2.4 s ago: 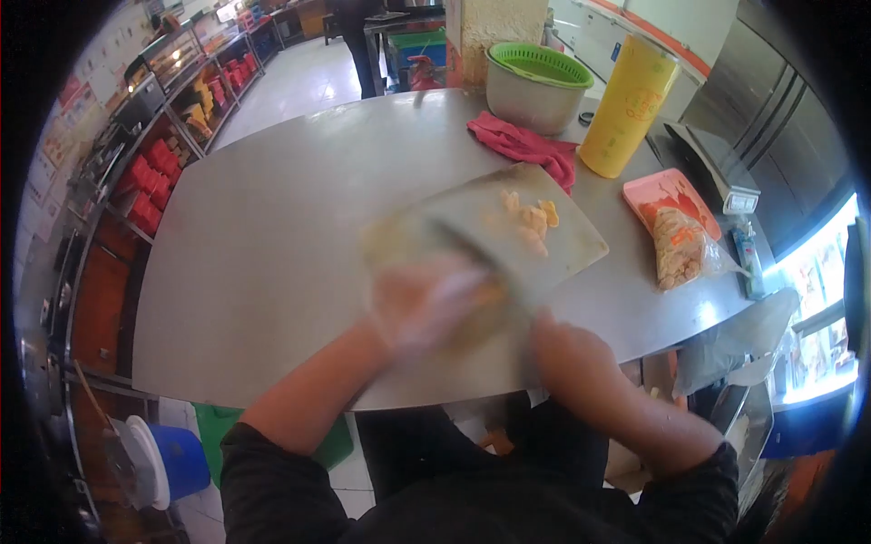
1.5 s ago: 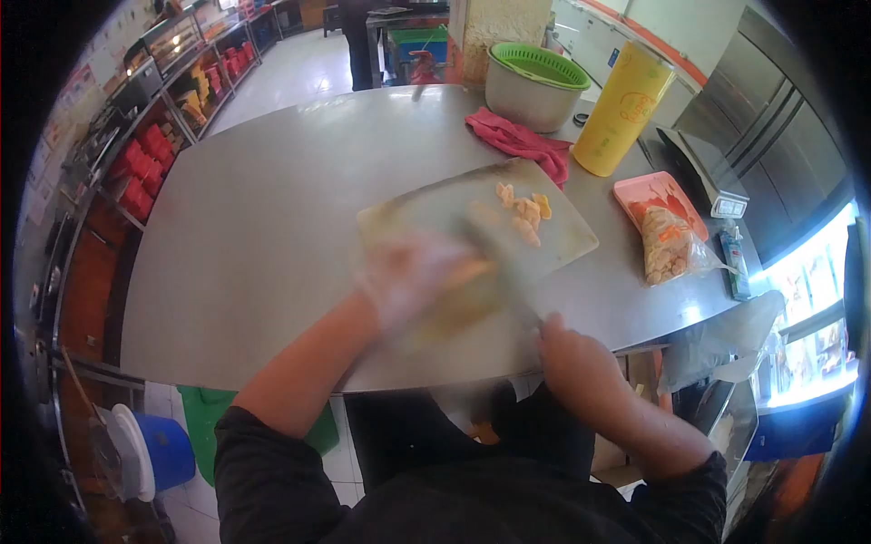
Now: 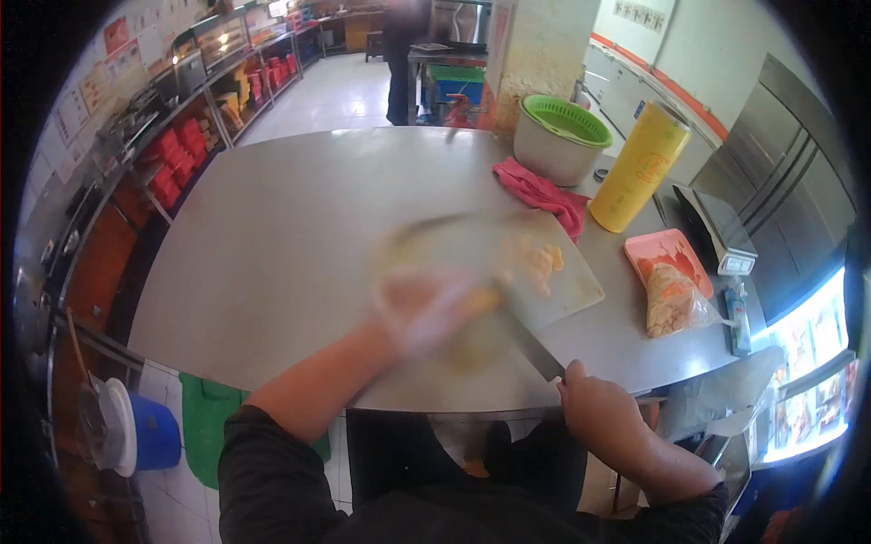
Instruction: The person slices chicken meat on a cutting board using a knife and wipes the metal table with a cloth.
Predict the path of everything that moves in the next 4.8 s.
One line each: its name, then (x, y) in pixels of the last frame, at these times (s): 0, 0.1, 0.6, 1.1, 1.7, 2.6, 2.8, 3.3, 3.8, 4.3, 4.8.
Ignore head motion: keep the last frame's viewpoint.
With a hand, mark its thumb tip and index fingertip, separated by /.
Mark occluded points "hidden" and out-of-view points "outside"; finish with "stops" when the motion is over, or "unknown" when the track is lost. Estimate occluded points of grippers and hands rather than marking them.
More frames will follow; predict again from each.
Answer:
cleaver knife with wooden handle: (531, 345) (527, 343) (467, 264) (443, 268) (511, 334) (539, 344) (580, 305) (615, 277) (622, 282) (624, 286) (629, 284)
raw chicken piece: (478, 301) (476, 304) (459, 316) (451, 302) (439, 285) (400, 238) (390, 244) (402, 260) (469, 305) (476, 302) (480, 317)
left hand: (465, 306)/(459, 290) (461, 307)/(458, 293) (454, 318)/(457, 302) (449, 331)/(452, 319) (426, 285)/(421, 281) (407, 244)/(405, 233) (408, 243)/(407, 230) (422, 240)/(416, 252) (437, 288)/(438, 271) (463, 286)/(455, 273) (475, 282)/(463, 287)
right hand: (563, 390)/(578, 387) (557, 385)/(573, 382) (501, 314)/(506, 307) (480, 287)/(492, 279) (545, 378)/(561, 373) (575, 378)/(586, 376) (595, 347)/(607, 346) (616, 325)/(606, 334) (620, 326)/(609, 333) (624, 327)/(613, 333) (627, 326)/(617, 335)

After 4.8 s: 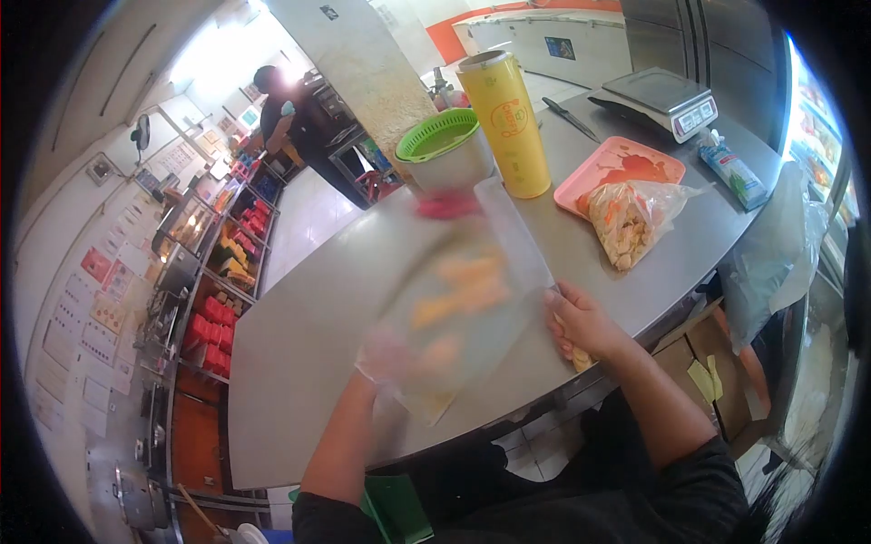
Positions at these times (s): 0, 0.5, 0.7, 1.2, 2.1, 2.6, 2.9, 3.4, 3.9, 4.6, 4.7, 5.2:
cleaver knife with wooden handle: (524, 254) (525, 253) (525, 252) (526, 251) (524, 252) (450, 322) (428, 349) (399, 335) (454, 363) (395, 340) (395, 347) (479, 332)
raw chicken piece: (437, 355) (433, 352) (435, 354) (433, 355) (429, 354) (413, 357) (390, 363) (404, 348) (414, 348) (415, 380) (412, 381) (399, 368)
left hand: (412, 333)/(412, 339) (428, 343)/(420, 349) (413, 334)/(411, 340) (430, 363)/(417, 363) (414, 362)/(409, 348) (412, 364)/(412, 358) (409, 362)/(411, 363) (410, 370)/(416, 363) (411, 365)/(416, 360) (422, 371)/(427, 364) (419, 366)/(423, 358) (405, 358)/(412, 354)
right hand: (545, 294)/(547, 306) (546, 294)/(543, 304) (546, 293)/(543, 305) (548, 292)/(542, 302) (545, 290)/(543, 300) (482, 353)/(497, 340) (458, 373)/(474, 362) (443, 362)/(453, 353) (490, 390)/(503, 385) (440, 355)/(444, 350) (442, 360)/(445, 355) (517, 364)/(532, 356)

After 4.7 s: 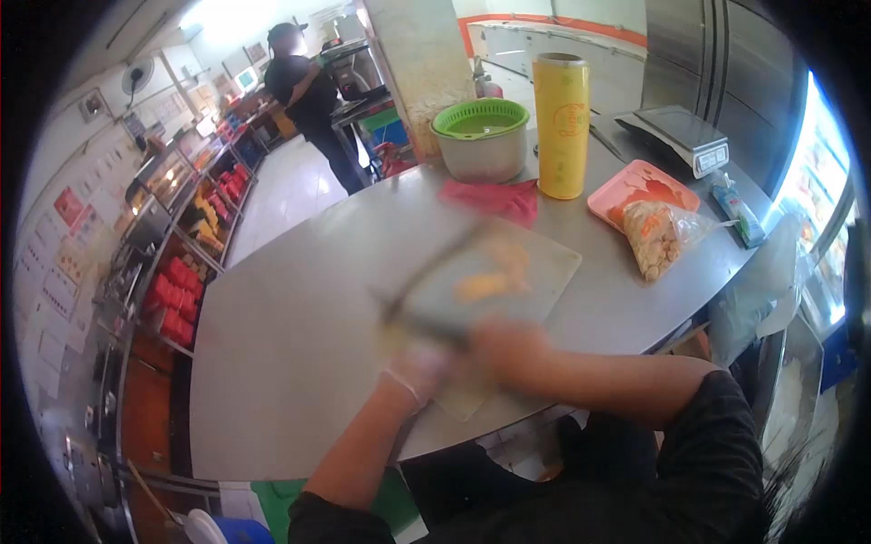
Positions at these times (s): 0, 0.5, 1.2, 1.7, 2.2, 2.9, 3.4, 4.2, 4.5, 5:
cleaver knife with wooden handle: (435, 328) (531, 320) (482, 340) (478, 339) (478, 343) (519, 160) (552, 132) (498, 172) (494, 178) (484, 196)
clear plastic bag of chicken: (657, 237) (657, 237) (657, 237) (657, 237) (657, 237) (657, 237) (657, 237) (672, 232) (663, 206) (644, 190)
raw chicken piece: (456, 367) (447, 352) (418, 363) (418, 363) (455, 314) (519, 271) hidden hidden hidden hidden
left hand: (458, 352)/(458, 343) (448, 341)/(451, 338) (372, 315)/(366, 297) (381, 311)/(382, 299) (413, 316)/(409, 306) (444, 347)/(433, 317) (534, 297)/(531, 263) (698, 261)/(694, 231) (681, 225)/(678, 190) (655, 181)/(651, 164)
right hand: (491, 347)/(491, 341) (577, 354)/(591, 347) (528, 365)/(548, 354) (531, 360)/(547, 347) (529, 359)/(547, 347) (542, 193)/(544, 207) (567, 192)/(562, 191) (534, 213)/(534, 207) (532, 229)/(527, 219) (533, 239)/(522, 226)

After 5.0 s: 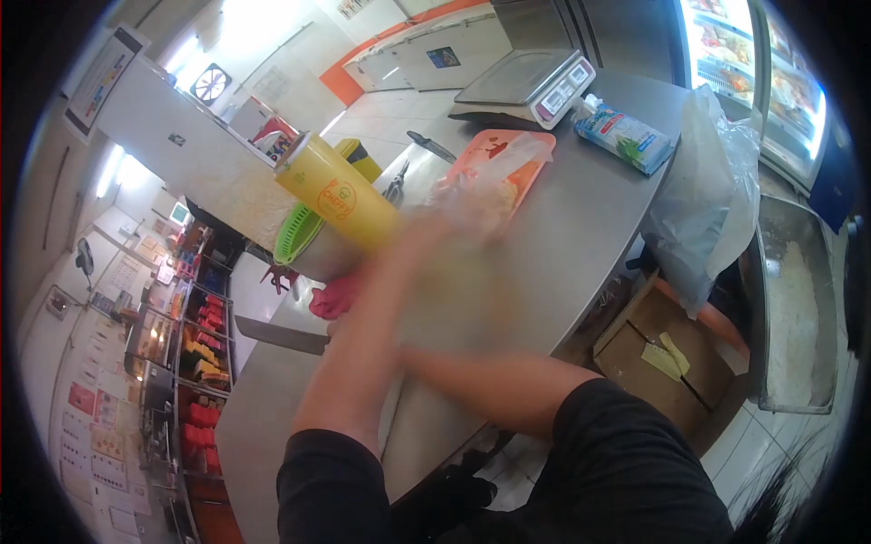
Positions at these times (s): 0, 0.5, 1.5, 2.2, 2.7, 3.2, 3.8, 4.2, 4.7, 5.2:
cleaver knife with wooden handle: (290, 337) (279, 339) (260, 351) (322, 415) (330, 424) stops
pink-red cloth: (333, 298) (333, 298) (333, 298) (333, 298) (333, 298) (348, 283) (617, 206) (579, 195) (581, 209) (464, 269)
left hand: (469, 190)/(461, 169) (444, 199)/(446, 197) (448, 199)/(438, 187) (322, 492)/(312, 470) (339, 484)/(336, 466) (344, 479)/(337, 473) (335, 480)/(326, 483) stops
right hand: (338, 357)/(330, 345) (340, 360)/(325, 352) (344, 357)/(338, 349) (347, 399)/(344, 386) (330, 316)/(330, 309) (359, 299)/(365, 288) (622, 175)/(621, 169) (519, 192)/(528, 176) (558, 216)/(557, 205) (417, 304)/(405, 299)

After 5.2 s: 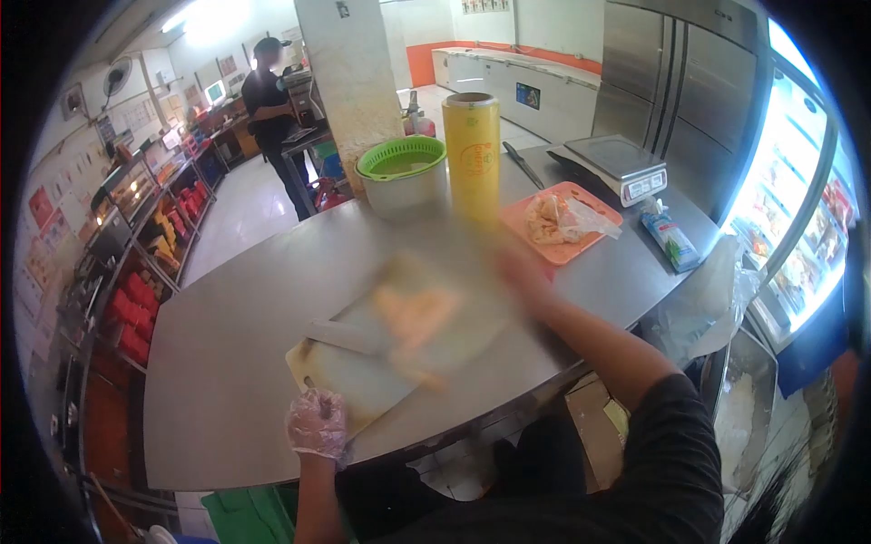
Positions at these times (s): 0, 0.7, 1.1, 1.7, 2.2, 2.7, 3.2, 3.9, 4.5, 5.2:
cleaver knife with wooden handle: (362, 344) (362, 344) (362, 344) (362, 344) (362, 344) (362, 344) (362, 344) (362, 344) (362, 344) (383, 355)
pink-red cloth: (538, 269) (642, 268) (587, 290) (634, 267) stops
clear plastic bag of chicken: (559, 219) (559, 219) (559, 219) (559, 219) (559, 219) (559, 219) (566, 266) (553, 270) stops
pink plastic tray: (561, 223) (561, 223) (561, 223) (561, 223) (555, 253) (546, 270) stops
raw chicken strip: hidden hidden hidden hidden hidden hidden hidden (507, 236) (315, 286) (265, 323)
left hand: (338, 400)/(328, 404) (339, 399)/(328, 404) (339, 398)/(328, 402) (337, 399)/(327, 405) (336, 398)/(327, 404) (406, 381)/(398, 372) (543, 300)/(540, 300) (544, 211)/(543, 218) (329, 268)/(326, 267) (259, 307)/(270, 311)
right hand: (502, 274)/(492, 266) (638, 277)/(635, 265) (575, 307)/(566, 299) (551, 272)/(553, 262) (569, 314)/(566, 308) (561, 425)/(574, 407) (547, 439)/(556, 423) (544, 441)/(550, 426) (523, 427)/(526, 409) (422, 391)/(431, 377)

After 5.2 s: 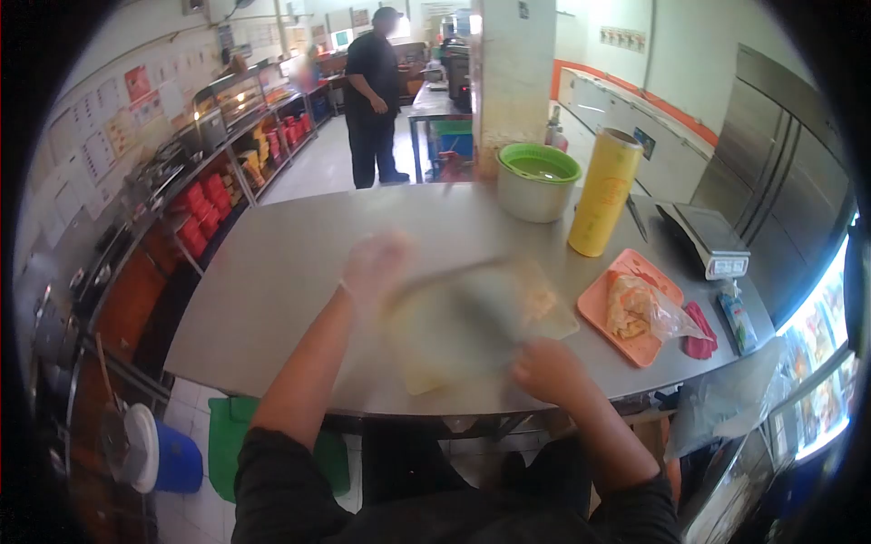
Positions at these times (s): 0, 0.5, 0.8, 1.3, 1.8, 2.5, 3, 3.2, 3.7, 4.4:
cleaver knife with wooden handle: (490, 324) (577, 333) (549, 329) (575, 342) (569, 354) (558, 360) (551, 371) (535, 371) (500, 358) (497, 347)
raw chicken strip: (393, 256) (458, 335) (475, 310) (435, 299) (474, 339) (471, 316) (450, 329) (447, 328) (449, 326) (424, 327)
left hand: (396, 240)/(401, 248) (421, 323)/(418, 323) (493, 314)/(480, 308) (449, 272)/(453, 276) (481, 320)/(477, 321) (472, 291)/(481, 296) (452, 322)/(442, 319) (450, 310)/(442, 309) (453, 295)/(455, 296) (435, 291)/(435, 290)
right hand: (519, 364)/(528, 357) (593, 386)/(595, 385) (572, 386)/(571, 385) (585, 390)/(581, 388) (580, 397)/(578, 392) (567, 407)/(564, 401) (563, 417)/(561, 408) (550, 422)/(550, 413) (514, 414)/(513, 411) (512, 399)/(508, 397)

